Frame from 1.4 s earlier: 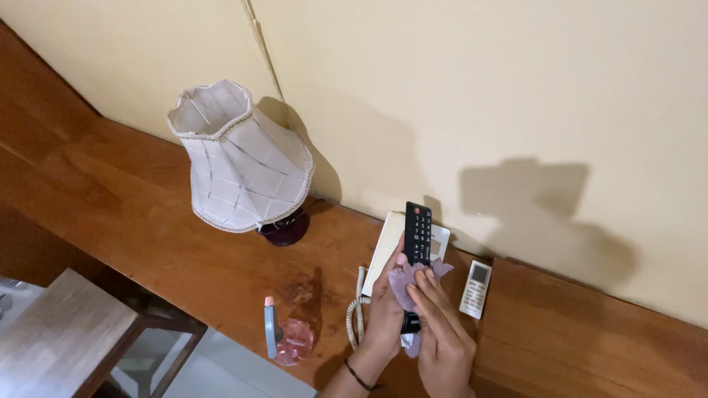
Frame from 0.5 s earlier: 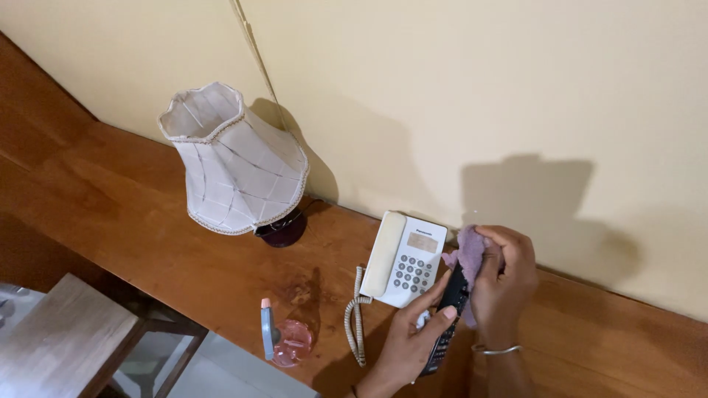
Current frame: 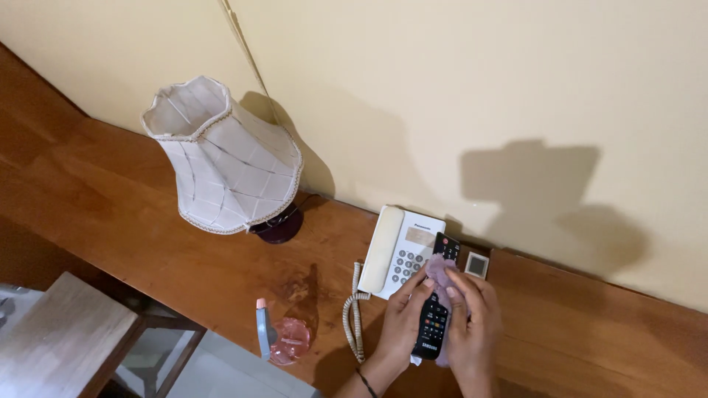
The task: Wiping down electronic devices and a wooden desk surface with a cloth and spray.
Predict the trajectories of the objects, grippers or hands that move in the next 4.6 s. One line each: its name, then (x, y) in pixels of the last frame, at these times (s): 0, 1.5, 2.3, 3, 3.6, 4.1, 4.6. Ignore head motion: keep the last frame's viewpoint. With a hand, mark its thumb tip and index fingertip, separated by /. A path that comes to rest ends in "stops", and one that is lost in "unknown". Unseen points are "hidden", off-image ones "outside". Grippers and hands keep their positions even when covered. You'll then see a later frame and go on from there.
black TV remote: (437, 298) (453, 244) (445, 247) (450, 255) (457, 250) stops
white air conditioner remote: (476, 269) (476, 269) (476, 269) (476, 269) (476, 269) (474, 277) (469, 285)
purple cleaning cloth: (441, 279) (433, 335) (437, 330) (437, 330) (437, 330) (481, 346) (503, 331)
left hand: (430, 287)/(433, 267) (413, 266)/(407, 241) (419, 273)/(402, 231) (420, 275)/(398, 228) (432, 273)/(434, 254) (470, 293)/(462, 283) (468, 297)/(464, 278)
right hand: (453, 292)/(450, 273) (450, 312)/(451, 305) (439, 306)/(451, 303) (442, 308)/(450, 312) (454, 312)/(466, 311) (487, 328)/(491, 348) (519, 350)/(522, 339)

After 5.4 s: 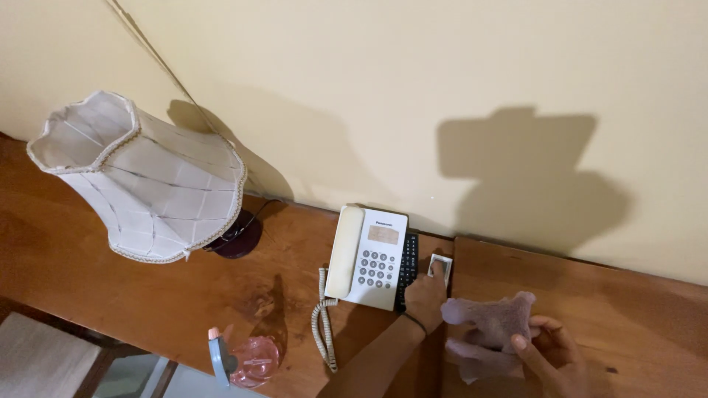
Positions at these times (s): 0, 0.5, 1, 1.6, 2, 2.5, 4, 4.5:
white air conditioner remote: (439, 274) (436, 284) (430, 267) (386, 262) (381, 315) (388, 307) (422, 316) (425, 301)
purple cleaning cloth: (489, 332) (524, 317) (396, 295) (356, 305) (368, 279) (380, 273) (428, 306) (435, 297)
left hand: (435, 284)/(431, 272) (434, 288)/(429, 266) (389, 296)/(419, 300) (368, 295)/(384, 270) (373, 301)/(382, 283) (383, 302)/(385, 277) (419, 309)/(424, 281) (412, 297)/(419, 281)
right hand: (522, 344)/(528, 324) (542, 342)/(542, 331) (387, 322)/(378, 292) (362, 324)/(373, 280) (387, 282)/(399, 244) (398, 277)/(413, 244) (429, 270)/(429, 236) (461, 260)/(446, 237)

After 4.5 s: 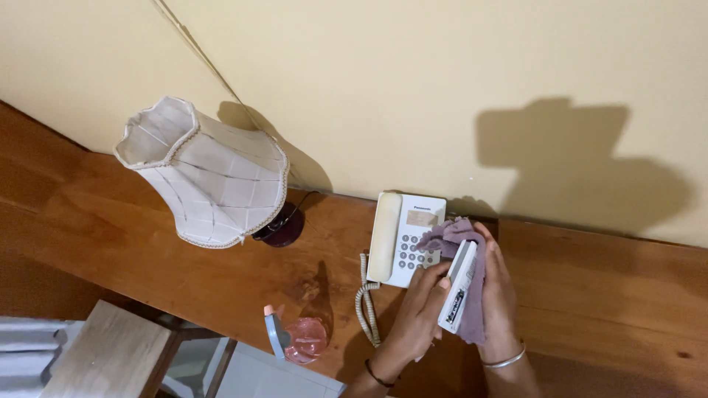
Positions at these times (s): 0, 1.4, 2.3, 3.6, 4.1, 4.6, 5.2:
white air conditioner remote: (458, 286) (438, 269) (430, 275) (457, 276) (475, 267) (482, 271) (486, 278)
purple cleaning cloth: (467, 271) (442, 330) (436, 238) (462, 306) (465, 351) (469, 335) (468, 332)
left hand: (445, 282)/(452, 267) (408, 247)/(427, 245) (408, 240)/(427, 251) (448, 246)/(454, 240) (472, 240)/(467, 234) (476, 253)/(476, 240) (479, 271)/(474, 248)
right hand: (494, 245)/(478, 225) (469, 276)/(438, 280) (467, 244)/(458, 200) (470, 295)/(473, 270) (478, 323)/(473, 321) (463, 315)/(482, 289) (466, 316)/(474, 298)

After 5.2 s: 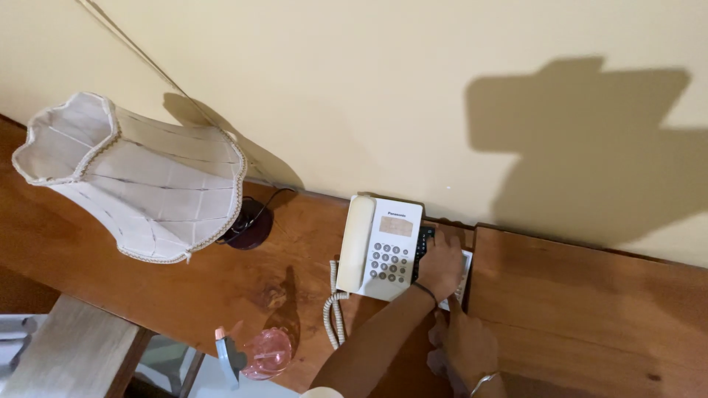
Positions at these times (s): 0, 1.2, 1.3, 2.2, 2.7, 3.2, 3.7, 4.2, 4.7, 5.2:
black TV remote: (424, 249) (430, 260) (431, 260) (427, 258) (427, 258) (427, 258) (431, 254) (441, 252) stops
white air conditioner remote: (461, 279) (454, 274) (454, 274) (460, 263) stops
purple cleaning cloth: (439, 348) (439, 355) (439, 356) (394, 342) (394, 342) (394, 342) (394, 342) (427, 312) (442, 339) (384, 340)
pink spray bottle: (258, 354) (258, 354) (258, 354) (258, 354) (258, 354) (258, 354) (258, 354) (258, 354) (258, 354) (236, 345)
white corded telephone: (379, 248) (379, 248) (379, 248) (377, 247) (379, 244) (387, 244) (390, 243) (398, 236) stops
left hand: (455, 269)/(451, 244) (423, 297)/(427, 269) (421, 297)/(428, 270) (360, 256)/(338, 223) (361, 255)/(337, 222) (366, 255)/(342, 225) (368, 254)/(343, 224) (358, 259)/(333, 232) (287, 362)/(290, 359) (245, 361)/(230, 336)
right hand: (439, 319)/(449, 298) (444, 311)/(451, 274) (440, 329)/(451, 273) (404, 305)/(417, 275) (391, 294)/(403, 267) (394, 294)/(408, 270) (409, 294)/(411, 283) (461, 301)/(443, 295) (439, 351)/(448, 319) (356, 346)/(355, 314)

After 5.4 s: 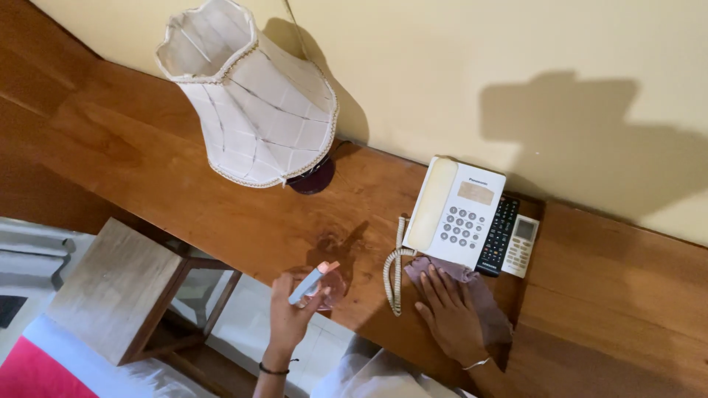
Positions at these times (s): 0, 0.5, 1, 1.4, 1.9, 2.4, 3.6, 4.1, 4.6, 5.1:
purple cleaning cloth: (460, 296) (473, 307) (638, 331) (635, 365) (686, 300) (678, 351) outside (695, 297) (669, 323) (616, 362)
pink spray bottle: (319, 287) (375, 318) outside outside outside outside outside outside outside outside
left hand: (325, 295)/(312, 280) (376, 306)/(364, 292) outside/(507, 367) outside outside outside/(596, 394) (649, 375)/(610, 330) outside/(587, 393) outside/(560, 386) outside/(518, 367)
right hand: (417, 307)/(424, 273) (454, 308)/(440, 295) (616, 358)/(608, 331) (561, 370)/(551, 336) (612, 282)/(596, 255) (590, 327)/(581, 290) (650, 246)/(634, 235) (648, 252)/(641, 238) (581, 299)/(584, 262) (534, 347)/(536, 307)

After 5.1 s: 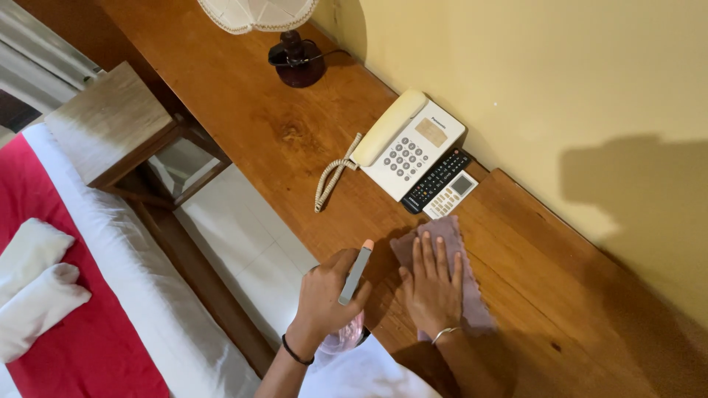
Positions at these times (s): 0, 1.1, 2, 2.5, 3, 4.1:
purple cleaning cloth: (441, 276) (482, 304) (462, 316) (470, 296) (526, 289) (513, 279)
pink spray bottle: (347, 307) (346, 318) (356, 342) (379, 365) (417, 377) (416, 354)
left hand: (364, 285)/(361, 255) (366, 299)/(365, 267) (372, 334)/(374, 307) (394, 355)/(393, 324) (434, 370)/(432, 355) (424, 366)/(428, 342)
right hand: (403, 271)/(419, 239) (442, 298)/(449, 266) (422, 325)/(417, 296) (433, 295)/(433, 262) (485, 291)/(485, 258) (473, 278)/(474, 247)

